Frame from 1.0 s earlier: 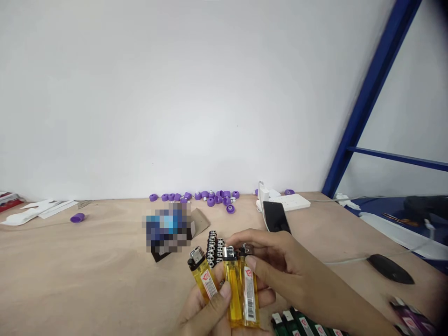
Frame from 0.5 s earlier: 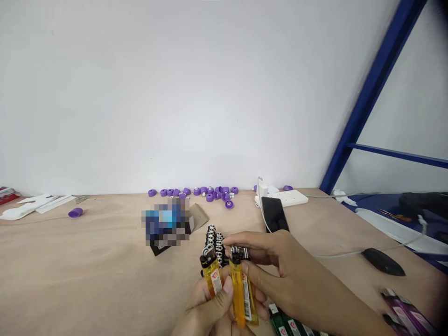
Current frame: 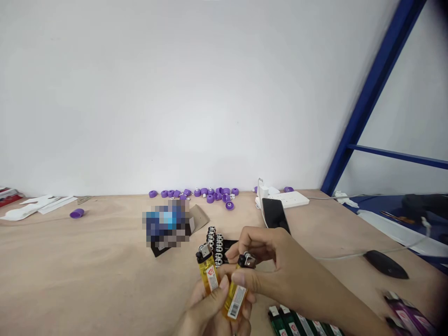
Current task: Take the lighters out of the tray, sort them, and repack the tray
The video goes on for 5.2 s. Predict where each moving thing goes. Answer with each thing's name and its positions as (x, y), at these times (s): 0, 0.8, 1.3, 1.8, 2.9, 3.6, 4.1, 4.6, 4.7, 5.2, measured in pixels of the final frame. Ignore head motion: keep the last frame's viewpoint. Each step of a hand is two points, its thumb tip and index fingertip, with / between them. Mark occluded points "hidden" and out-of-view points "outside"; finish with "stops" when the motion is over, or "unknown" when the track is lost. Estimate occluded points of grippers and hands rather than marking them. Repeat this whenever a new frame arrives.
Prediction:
yellow lighter: (208, 271) (206, 261) (223, 278) (226, 287) (215, 291) (213, 269) (205, 241) stops
yellow lighter: (238, 293) (240, 277) (247, 295) (251, 304) (230, 309) (238, 268) (234, 230) (223, 232) stops
yellow lighter: (231, 291) (231, 270) (235, 285) (239, 292) (222, 300) (223, 268) (212, 233) (210, 230) stops
left hand: (232, 277)/(241, 276) (226, 264)/(243, 274) (229, 286)/(253, 323) (245, 306)/(269, 324) (234, 306)/(238, 279) (244, 278)/(249, 301) (217, 237)/(222, 243) (215, 237)/(224, 237) stops
right hand: (229, 278)/(236, 268) (230, 254)/(225, 232) (233, 269)/(220, 244) (240, 286)/(215, 259) (224, 317)/(197, 267) (230, 261)/(221, 238) (237, 224)/(233, 225) (224, 231)/(218, 232) (224, 232)/(216, 233) (225, 232)/(213, 228)

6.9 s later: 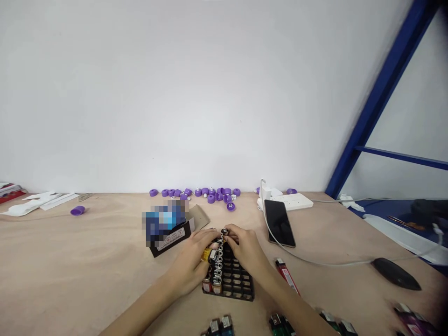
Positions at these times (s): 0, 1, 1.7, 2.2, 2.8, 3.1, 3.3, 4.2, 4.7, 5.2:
yellow lighter: (209, 255) (224, 241) (203, 272) (188, 277) (173, 281) stops
yellow lighter: (223, 236) (211, 233) hidden hidden hidden hidden hidden hidden hidden hidden
left hand: (212, 250)/(224, 236) (230, 271)/(222, 261) outside/(140, 312) outside outside outside outside outside unknown
right hand: (226, 234)/(219, 236) (224, 230)/(226, 231) (200, 264)/(197, 263) unknown

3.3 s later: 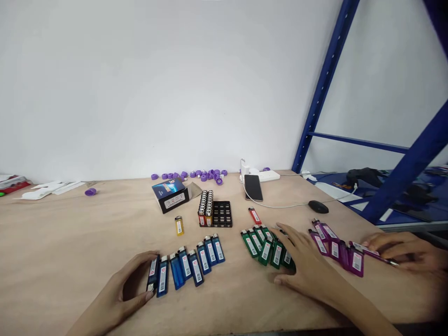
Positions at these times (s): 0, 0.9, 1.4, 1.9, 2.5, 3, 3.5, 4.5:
green lighter: hidden hidden hidden (291, 259) (221, 214) (220, 208) (219, 213) hidden
green lighter: hidden hidden hidden (280, 254) (220, 229) (213, 211) (200, 195) (215, 201)
green lighter: hidden hidden hidden hidden (214, 228) (207, 211) (195, 198) (207, 206)
left hand: (149, 285)/(157, 256) (156, 286)/(162, 248) (256, 300)/(261, 288) (247, 272)/(248, 266) (226, 223)/(228, 216) (222, 208)/(225, 210) (208, 195)/(208, 200) (217, 204)/(220, 206)
right hand: (277, 273)/(269, 231) (269, 258)/(265, 232) (270, 263)/(264, 234) (273, 262)/(276, 228) (215, 227)/(215, 190) (220, 194)/(222, 197) (221, 207)/(215, 203) (217, 191)/(216, 195)

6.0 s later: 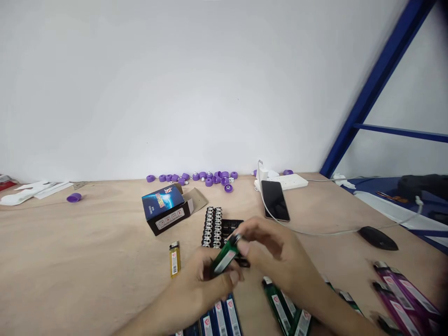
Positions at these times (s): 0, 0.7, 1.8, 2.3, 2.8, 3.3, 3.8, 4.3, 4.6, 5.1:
green lighter: (225, 256) (231, 236) (229, 240) (232, 239) (231, 239) (231, 240) (227, 239) stops
left hand: (239, 276)/(235, 278) (211, 266)/(234, 242) (218, 277)/(241, 243) (215, 276)/(240, 240) (215, 267)/(236, 232) (217, 277)/(230, 228) (165, 268)/(183, 230) (182, 270)/(197, 234) (203, 261)/(231, 239) (212, 274)/(235, 244)
right hand: (241, 240)/(237, 241) (235, 236)/(229, 235) (235, 243)/(220, 245) (238, 242)/(226, 248) (234, 240)/(218, 232) (232, 238)/(220, 234) (247, 217)/(240, 219) (324, 197)/(308, 191) (298, 213)/(284, 207) (299, 210)/(284, 205)

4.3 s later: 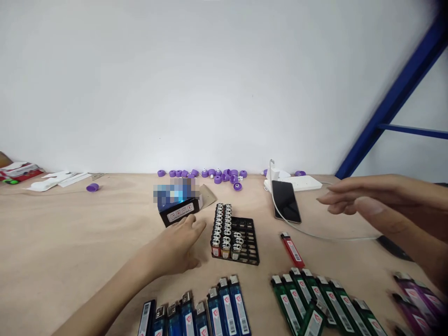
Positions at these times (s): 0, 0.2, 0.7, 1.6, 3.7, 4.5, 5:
green lighter: hidden hidden hidden hidden outside (261, 268) (249, 219)
green lighter: hidden hidden hidden hidden outside (261, 265) (238, 234)
green lighter: hidden hidden hidden hidden (297, 334) (249, 272) (228, 245)
left hand: (192, 261)/(206, 228) (214, 254)/(243, 235) (222, 267)/(246, 240) (229, 261)/(250, 238) unknown
right hand: (350, 198)/(329, 191) (320, 212)/(302, 206) (320, 209)/(302, 205) (389, 325)/(369, 275) (296, 335)/(288, 288) (252, 242)/(259, 250) (251, 207)/(250, 212)

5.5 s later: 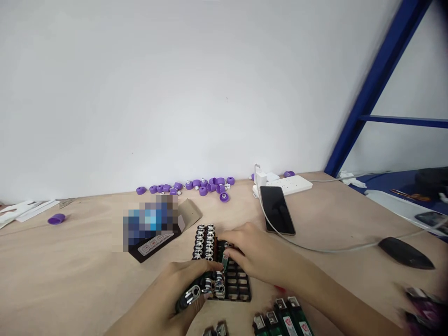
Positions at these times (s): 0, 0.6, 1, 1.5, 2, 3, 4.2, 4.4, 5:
green lighter: (226, 258) (219, 266) stops
green lighter: (207, 284) (196, 258) (218, 243) (221, 252) (219, 255) hidden (219, 256) stops
green lighter: (194, 293) (181, 263) (179, 260) (204, 315) (176, 262) (230, 235) (234, 262) (234, 260) (230, 251)
green lighter: (184, 301) (165, 274) (161, 277) (195, 323) (161, 278) (208, 314) (165, 287) stops
left hand: (199, 291)/(219, 265) (205, 271)/(215, 279) (199, 263)/(209, 259) (197, 298)/(226, 266) (194, 261)/(203, 254) (194, 309)/(220, 257) (185, 262)/(200, 254) (185, 265)/(198, 258) (187, 263)/(197, 260)
right hand: (228, 250)/(224, 255) (223, 250)/(211, 245) (226, 228)/(223, 226) (225, 241)/(217, 243) (225, 250)/(217, 255) (233, 226)/(234, 228) (231, 247)/(219, 249) (235, 256)/(229, 254) (235, 250)/(237, 250)

